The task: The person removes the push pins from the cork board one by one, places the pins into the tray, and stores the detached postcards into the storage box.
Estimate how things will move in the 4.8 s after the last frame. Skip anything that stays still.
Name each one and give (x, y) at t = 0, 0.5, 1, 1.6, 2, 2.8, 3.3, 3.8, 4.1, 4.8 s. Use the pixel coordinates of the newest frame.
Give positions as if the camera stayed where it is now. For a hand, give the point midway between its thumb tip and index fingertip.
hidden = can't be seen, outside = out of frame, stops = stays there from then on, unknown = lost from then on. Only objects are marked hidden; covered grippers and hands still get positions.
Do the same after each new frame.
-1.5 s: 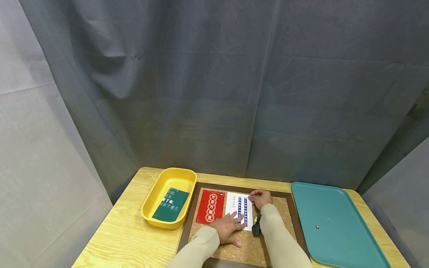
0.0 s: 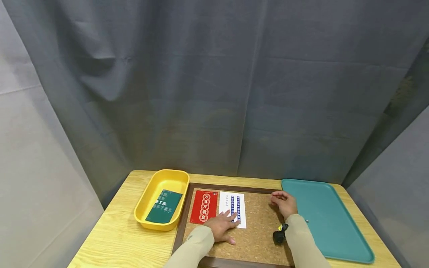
right hand: (276, 194) (307, 203) (319, 214) (321, 217) (320, 217) (317, 212) (299, 201) (270, 194) (259, 194) (252, 192)

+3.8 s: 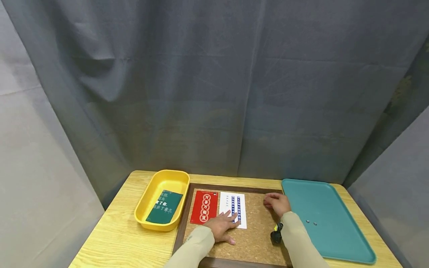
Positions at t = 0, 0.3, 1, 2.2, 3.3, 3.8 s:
right hand: (271, 195) (260, 194) (252, 193) (247, 198) (248, 198) unknown

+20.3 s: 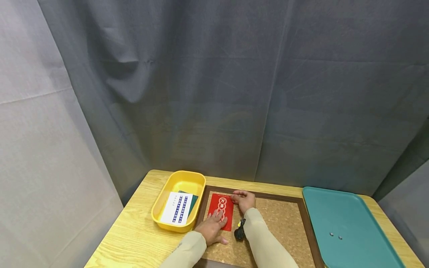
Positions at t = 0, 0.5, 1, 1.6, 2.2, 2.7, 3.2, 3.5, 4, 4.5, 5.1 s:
small metal push pin: (232, 195) hidden hidden hidden hidden hidden hidden hidden hidden (328, 227) (328, 227)
right hand: (238, 192) (244, 193) (256, 192) (275, 189) (303, 195) (324, 204) (336, 210) (341, 213) stops

